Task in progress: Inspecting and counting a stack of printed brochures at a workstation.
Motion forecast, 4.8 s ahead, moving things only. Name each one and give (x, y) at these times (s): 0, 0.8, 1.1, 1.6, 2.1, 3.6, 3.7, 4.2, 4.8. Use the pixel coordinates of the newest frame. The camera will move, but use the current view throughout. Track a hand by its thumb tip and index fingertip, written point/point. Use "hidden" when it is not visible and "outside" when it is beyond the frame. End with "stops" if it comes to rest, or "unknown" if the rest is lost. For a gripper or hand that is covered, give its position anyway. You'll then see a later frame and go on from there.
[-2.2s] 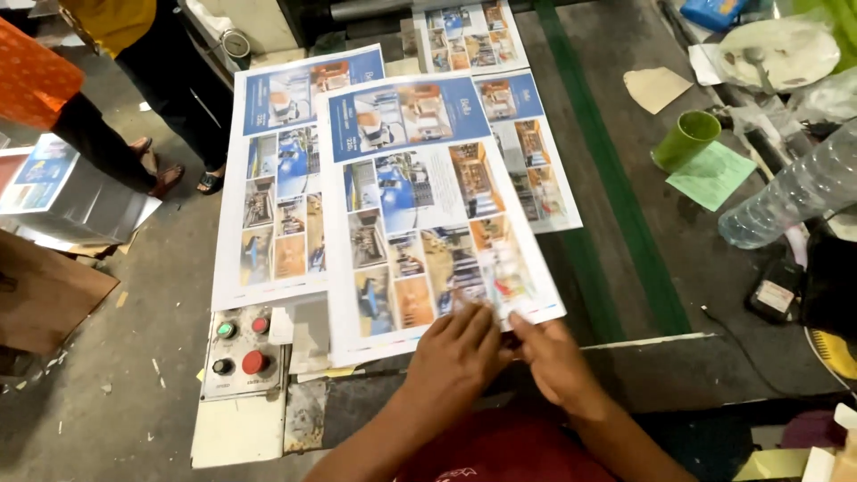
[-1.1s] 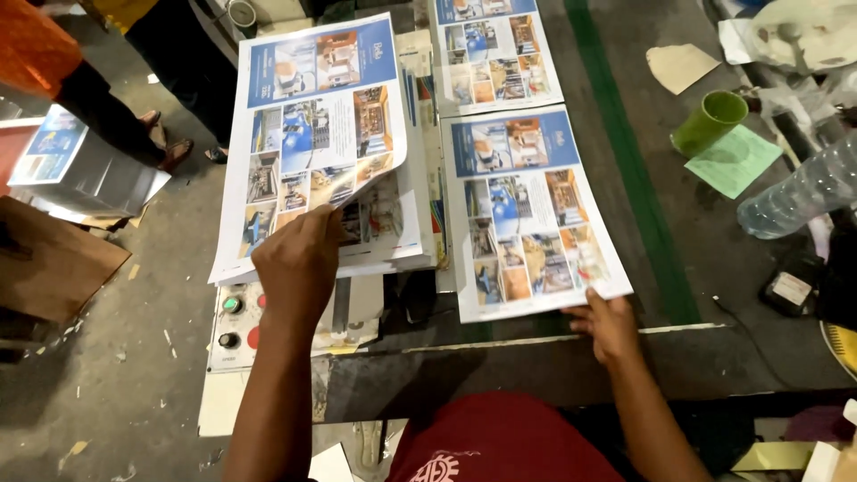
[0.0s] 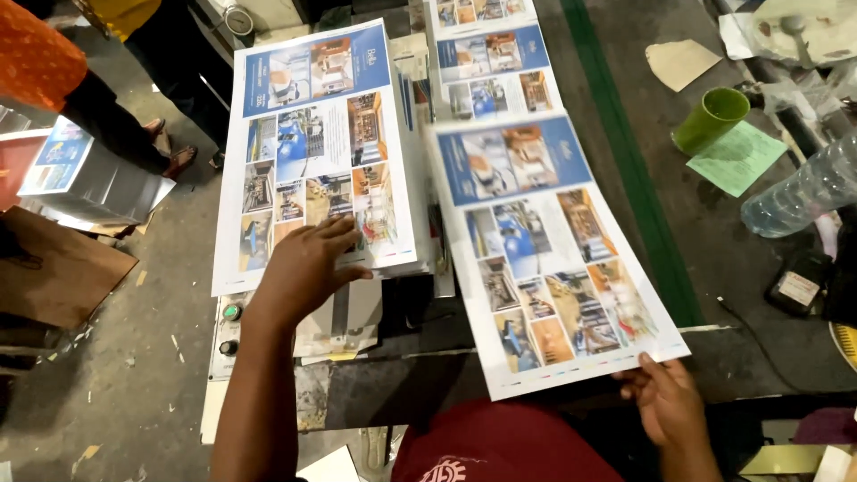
printed brochure sheet: (546, 248) (530, 211) (485, 13) (485, 13) (485, 13) (485, 13) (485, 13) hidden hidden
printed brochure sheet: (319, 147) (328, 173) (371, 197) (479, 232) (556, 261) (525, 119) stops
printed brochure sheet: hidden hidden (250, 176) (250, 176) (311, 147) (418, 201) (418, 193) (536, 245) (520, 189)
printed brochure sheet: hidden hidden hidden hidden hidden (271, 167) (271, 167) (271, 167) (311, 160)
left hand: (366, 273)/(354, 228) (355, 268)/(353, 257) (452, 306)/(448, 289) (405, 276)/(396, 250) (348, 247)/(343, 221) (484, 339)/(474, 300) (455, 319)/(445, 282) (351, 280)/(336, 259) (329, 273)/(320, 273)
right hand: (646, 357)/(639, 344) (600, 305)/(595, 295) (564, 324)/(558, 303) (602, 322)/(595, 310) (644, 367)/(639, 356) (535, 297)/(519, 285) (541, 300)/(521, 295) (648, 353)/(641, 340) (596, 273)/(588, 265)

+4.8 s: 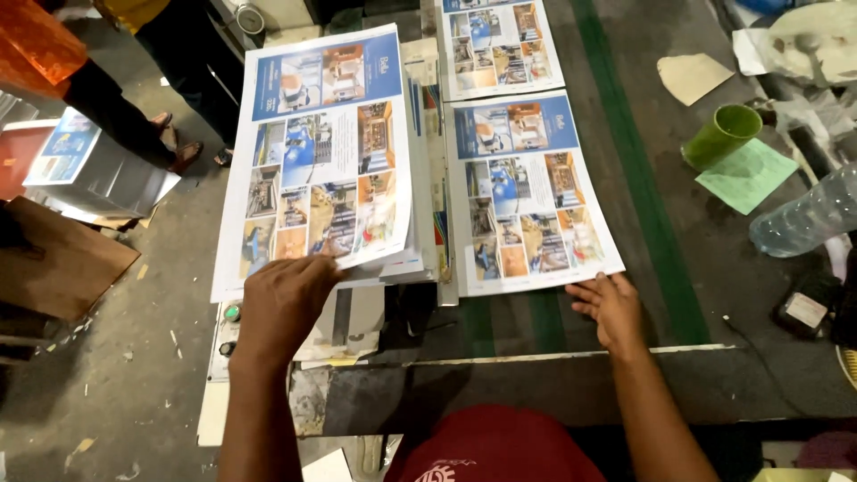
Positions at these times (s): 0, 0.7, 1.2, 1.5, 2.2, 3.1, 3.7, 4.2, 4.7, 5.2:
printed brochure sheet: (528, 190) (509, 63) (509, 63) (509, 63) (509, 63) hidden hidden hidden hidden hidden
printed brochure sheet: (321, 154) (446, 197) (571, 255) (536, 237) (494, 22) (494, 22) (494, 22) (494, 22) (494, 22) hidden
printed brochure sheet: hidden (290, 159) (290, 159) (324, 141) (423, 201) (551, 259) (501, 73) stops
printed brochure sheet: hidden hidden hidden hidden (275, 161) (321, 138) (366, 201) (423, 219) (513, 250) (528, 245)
printed brochure sheet: hidden hidden hidden hidden hidden hidden (259, 170) (259, 170) (259, 170) (311, 147)
left hand: (335, 267)/(325, 267) (513, 341)/(507, 309) (358, 276)/(338, 239) (332, 245)/(332, 239) (500, 331)/(500, 306) (331, 228)/(327, 225) (427, 303)/(422, 291) (487, 345)/(486, 311) (365, 287)/(347, 237) (325, 236)/(321, 226)
right hand: (600, 277)/(592, 269) (529, 300)/(520, 284) (644, 361)/(638, 348) (594, 337)/(587, 329) (523, 319)/(512, 293) (618, 360)/(612, 352) (604, 318)/(610, 303) (553, 310)/(529, 294) (630, 340)/(624, 329) (617, 339)/(611, 329)

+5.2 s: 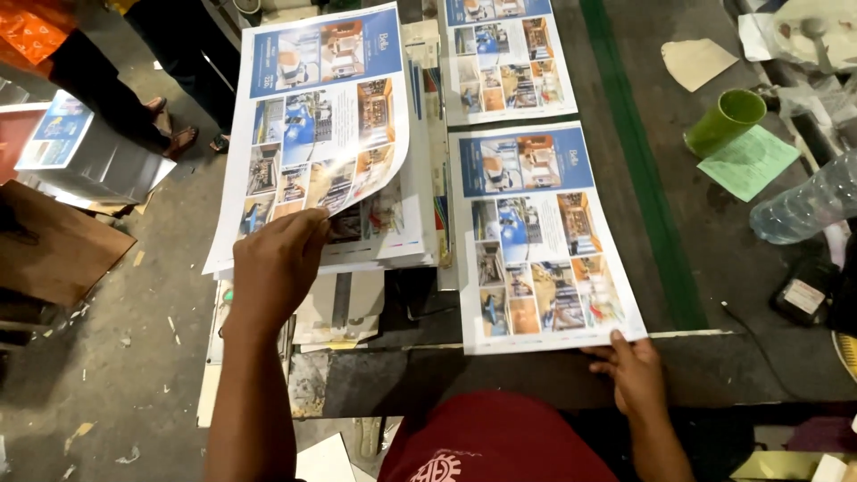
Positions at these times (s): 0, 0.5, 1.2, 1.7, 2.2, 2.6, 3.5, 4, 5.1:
printed brochure sheet: (538, 234) (507, 45) (507, 45) (507, 45) (507, 45) (507, 45) hidden hidden hidden
printed brochure sheet: (319, 131) (335, 155) (528, 233) (547, 253) (516, 46) stops
printed brochure sheet: hidden (232, 169) (232, 169) (318, 131) (334, 151) (429, 198) (553, 255) (533, 203) (514, 77)
printed brochure sheet: hidden hidden hidden hidden (236, 168) (236, 168) (320, 132) (354, 180) (568, 259)
printed brochure sheet: hidden hidden hidden hidden hidden hidden hidden (242, 160) (329, 132)
left hand: (327, 225)/(323, 216) (366, 252)/(366, 247) (385, 264)/(374, 223) (337, 223)/(337, 213) (358, 245)/(358, 242) (508, 345)/(505, 315) (337, 217)/(333, 221) (405, 277)/(403, 262) (349, 238)/(354, 220)
right hand: (616, 332)/(610, 323) (598, 294)/(605, 280) (626, 334)/(617, 328) (615, 357)/(607, 349) (598, 311)/(603, 298) (536, 304)/(524, 288) (630, 364)/(621, 354) (600, 308)/(596, 298) (648, 368)/(641, 358)

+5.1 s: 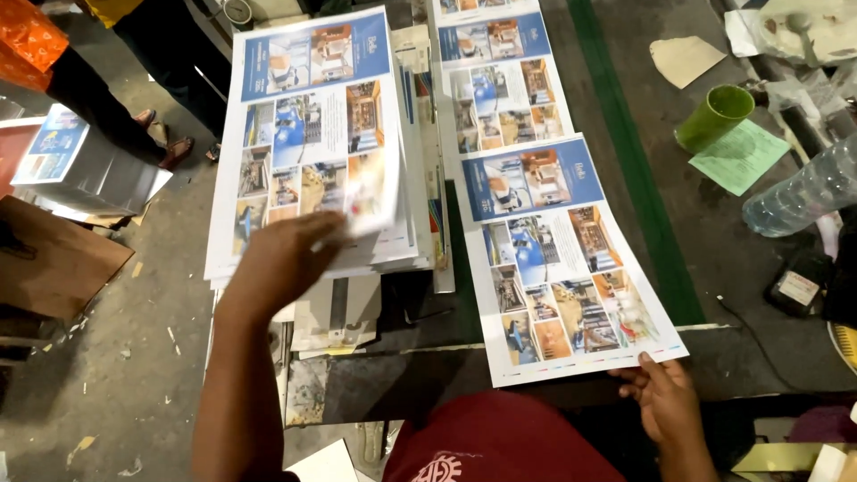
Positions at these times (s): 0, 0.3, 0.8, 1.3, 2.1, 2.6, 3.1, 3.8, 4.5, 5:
printed brochure sheet: (560, 257) (543, 250) (498, 68) (498, 68) (498, 68) (498, 68) (498, 68) hidden hidden hidden
printed brochure sheet: (313, 137) (326, 160) (308, 171) (444, 224) (545, 256) (527, 207) (480, 25) stops
printed brochure sheet: hidden hidden (403, 235) (403, 235) (330, 176) (337, 189) (450, 203) (556, 260) (478, 11) (478, 11)
printed brochure sheet: hidden hidden hidden hidden hidden (222, 179) (222, 179) (301, 141) (327, 184) (413, 213)
left hand: (341, 242)/(344, 223) (356, 254)/(354, 249) (346, 256)/(341, 246) (503, 362)/(503, 321) (354, 269)/(353, 254) (373, 278)/(371, 259) (511, 344)/(506, 306) (330, 236)/(333, 225) (382, 274)/(380, 267) (494, 329)/(490, 299)
right hand: (646, 356)/(639, 346) (620, 358)/(612, 350) (601, 297)/(598, 281) (552, 315)/(538, 299) (621, 355)/(613, 346) (595, 294)/(589, 288) (546, 299)/(536, 278) (631, 354)/(626, 345) (596, 302)/(592, 290) (541, 294)/(526, 282)

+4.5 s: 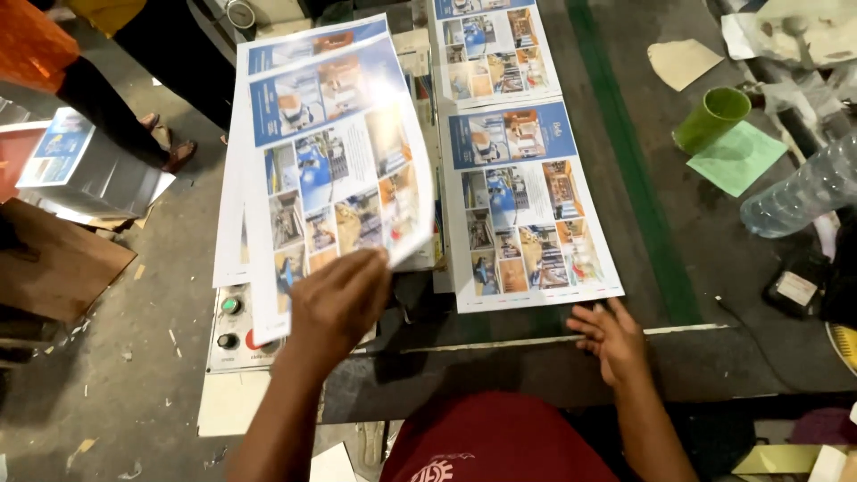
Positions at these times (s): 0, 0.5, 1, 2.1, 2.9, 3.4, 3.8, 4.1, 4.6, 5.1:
printed brochure sheet: (337, 174) (420, 197) (539, 252) (480, 31) (480, 31) (480, 31) (480, 31) (480, 31) (480, 31) hidden
printed brochure sheet: (236, 171) (236, 171) (236, 171) (343, 178) (542, 245) (531, 243) (494, 83) stops
printed brochure sheet: hidden hidden hidden (229, 163) (229, 163) (321, 148) (340, 184) (414, 204) (521, 243) (541, 257)
printed brochure sheet: hidden hidden hidden hidden hidden hidden (231, 169) (231, 169) (231, 169) (308, 137)
left hand: (387, 270)/(384, 262) (496, 326)/(491, 296) (366, 269)/(355, 230) (415, 280)/(410, 265) (365, 267)/(356, 229) (353, 234)/(353, 230) (409, 279)/(405, 266) (509, 338)/(505, 308) (370, 267)/(357, 224) (339, 224)/(338, 226)
right hand: (597, 306)/(594, 295) (543, 295)/(528, 284) (637, 349)/(631, 342) (569, 308)/(564, 291) (639, 352)/(631, 342) (612, 349)/(606, 340) (599, 312)/(599, 299) (532, 319)/(523, 310) (633, 340)/(627, 333) (626, 361)/(619, 352)

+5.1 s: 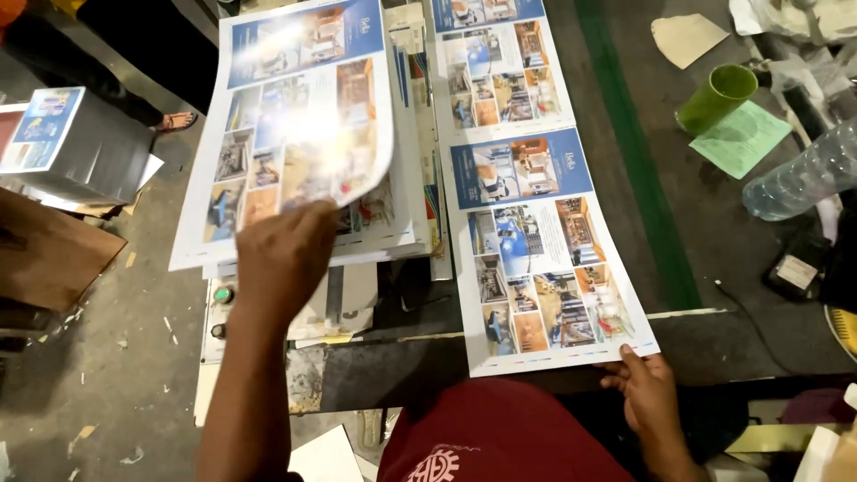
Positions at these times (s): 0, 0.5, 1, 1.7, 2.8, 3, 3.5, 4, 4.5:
printed brochure sheet: (544, 249) (484, 2) (484, 2) (484, 2) (484, 2) (484, 2) (484, 2) hidden hidden
printed brochure sheet: (297, 123) (311, 160) (405, 191) (554, 248) (540, 146) stops
printed brochure sheet: hidden (221, 161) (221, 161) (297, 135) (413, 212) (458, 219) (557, 251) (534, 229) (531, 172)
printed brochure sheet: hidden hidden hidden hidden (263, 151) (263, 151) (263, 151) (327, 157) (386, 200)
left hand: (332, 215)/(332, 216) (373, 256)/(369, 242) (500, 319)/(494, 293) (349, 240)/(346, 217) (496, 325)/(496, 301) (432, 280)/(434, 262) (364, 252)/(362, 222) (374, 248)/(375, 240) (481, 316)/(479, 299)
right hand: (624, 348)/(617, 339) (604, 302)/(604, 289) (530, 294)/(516, 284) (641, 352)/(634, 342) (528, 314)/(514, 296) (574, 302)/(559, 296) (641, 345)/(633, 334) (606, 324)/(603, 312) (548, 313)/(539, 292)

